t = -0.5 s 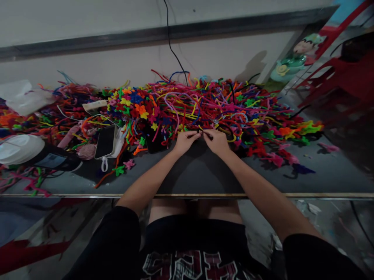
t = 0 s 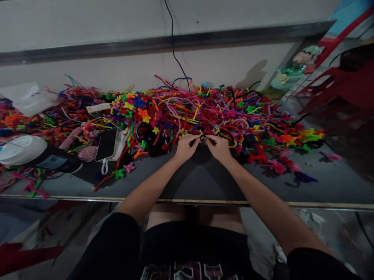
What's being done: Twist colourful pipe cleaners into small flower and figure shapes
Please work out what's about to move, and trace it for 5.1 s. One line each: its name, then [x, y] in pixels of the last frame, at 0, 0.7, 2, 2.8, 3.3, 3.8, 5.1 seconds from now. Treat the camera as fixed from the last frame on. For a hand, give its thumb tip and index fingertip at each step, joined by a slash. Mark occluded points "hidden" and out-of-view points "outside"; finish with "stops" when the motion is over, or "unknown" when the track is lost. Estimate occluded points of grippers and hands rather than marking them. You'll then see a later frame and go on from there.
left hand: [200, 139]/[202, 138] [201, 141]/[202, 138] [165, 132]/[146, 127] [159, 142]/[147, 127] [141, 129]/[141, 131] [204, 139]/[199, 139] [202, 141]/[207, 138]

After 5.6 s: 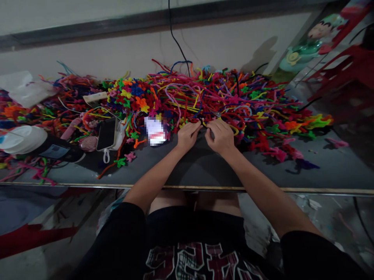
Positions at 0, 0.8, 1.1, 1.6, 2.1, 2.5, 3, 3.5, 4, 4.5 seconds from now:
black smartphone: [155, 131] [155, 131] [155, 131] [155, 131] [155, 131] [155, 131] [156, 131] [156, 129] [158, 114] [159, 113]
bunch of pipe cleaner flowers: [132, 97] [132, 97] [132, 97] [132, 97] [131, 93] [125, 88] stops
left hand: [201, 127]/[204, 123] [201, 128]/[204, 129] [200, 130]/[202, 132] [199, 126]/[199, 126] [148, 115]/[157, 110] [147, 110]/[154, 106] [153, 117]/[143, 115] [166, 129]/[151, 124] [169, 117]/[149, 108] [175, 111]/[160, 104]

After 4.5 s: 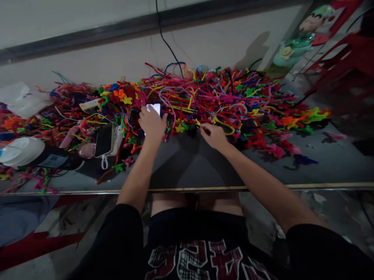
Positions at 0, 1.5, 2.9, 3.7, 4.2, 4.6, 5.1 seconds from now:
black pipe cleaner: [194, 129] [193, 131] [197, 130] [197, 128] [198, 130] [197, 130] [199, 137]
black smartphone: [154, 117] [154, 120] [147, 125] stops
left hand: [169, 114]/[155, 108] [162, 118]/[146, 117] [195, 126]/[194, 122] [194, 128]/[198, 127] [195, 128]/[200, 126] [191, 127]/[198, 121] [192, 136]/[201, 134]
right hand: [201, 129]/[198, 127] [200, 130]/[199, 129] [201, 130]/[199, 129] [198, 131]/[195, 131] [197, 129]/[197, 130] [199, 129]/[201, 131] [200, 141]/[198, 143]

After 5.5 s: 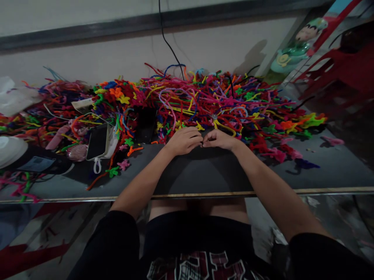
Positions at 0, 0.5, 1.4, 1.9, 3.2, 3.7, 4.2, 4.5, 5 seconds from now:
black pipe cleaner: [202, 141] [198, 134] [198, 134] [193, 133] stops
white-cased phone with power bank: [98, 142] [98, 142] [98, 142] [98, 142] [98, 142] [99, 139] [105, 134] [109, 130] [107, 127]
left hand: [199, 144]/[201, 141] [197, 132]/[199, 132] [197, 131]/[197, 135] [191, 124]/[190, 129] [195, 127]/[193, 130] [113, 133]/[94, 138] [121, 130]/[91, 132] [125, 132]/[97, 130] [124, 127]/[89, 122]
right hand: [202, 146]/[202, 146] [201, 135]/[200, 136] [199, 136]/[199, 138] [201, 132]/[197, 129] [198, 130]/[196, 129] stops

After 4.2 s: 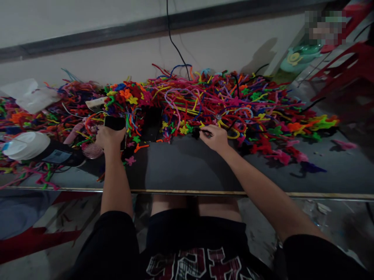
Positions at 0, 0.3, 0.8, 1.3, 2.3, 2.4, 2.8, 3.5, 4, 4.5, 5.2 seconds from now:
black pipe cleaner: [197, 134] [197, 133] [196, 133] [196, 134] [196, 133] [197, 133] [204, 134] [200, 139] [198, 135] stops
left hand: [129, 128]/[103, 129] [133, 130]/[108, 128] [131, 125]/[101, 120] [132, 127]/[100, 120] [121, 131]/[95, 135] [121, 129]/[98, 130] [195, 133]/[204, 131] [197, 141]/[198, 142] [197, 133]/[198, 137] stops
right hand: [201, 131]/[200, 130] [201, 131]/[199, 130] [200, 131]/[199, 130] [201, 132]/[199, 130] [199, 133]/[199, 134] [200, 133]/[200, 134] [203, 133]/[204, 136] [202, 143]/[202, 144] [202, 135]/[199, 135] [200, 136]/[199, 136] [198, 138]/[198, 139]

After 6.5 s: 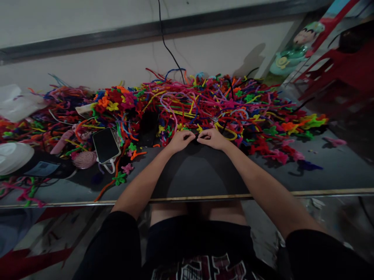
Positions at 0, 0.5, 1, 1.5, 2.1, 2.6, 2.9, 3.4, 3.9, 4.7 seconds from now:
left hand: [195, 136]/[195, 139] [195, 134]/[195, 136] [197, 134]/[198, 132] [194, 132]/[193, 133] [197, 138]/[198, 134] [196, 134]/[196, 130] [195, 134]/[198, 131] [191, 137]/[199, 134] [194, 140]/[195, 142] [195, 135]/[194, 140]
right hand: [197, 141]/[198, 141] [197, 137]/[198, 139] [197, 135]/[197, 137] [203, 132]/[199, 130] [201, 129]/[200, 130] [198, 134]/[196, 135] [197, 134]/[197, 136] [198, 139]/[200, 142] [198, 140]/[199, 142] [201, 139]/[198, 137]

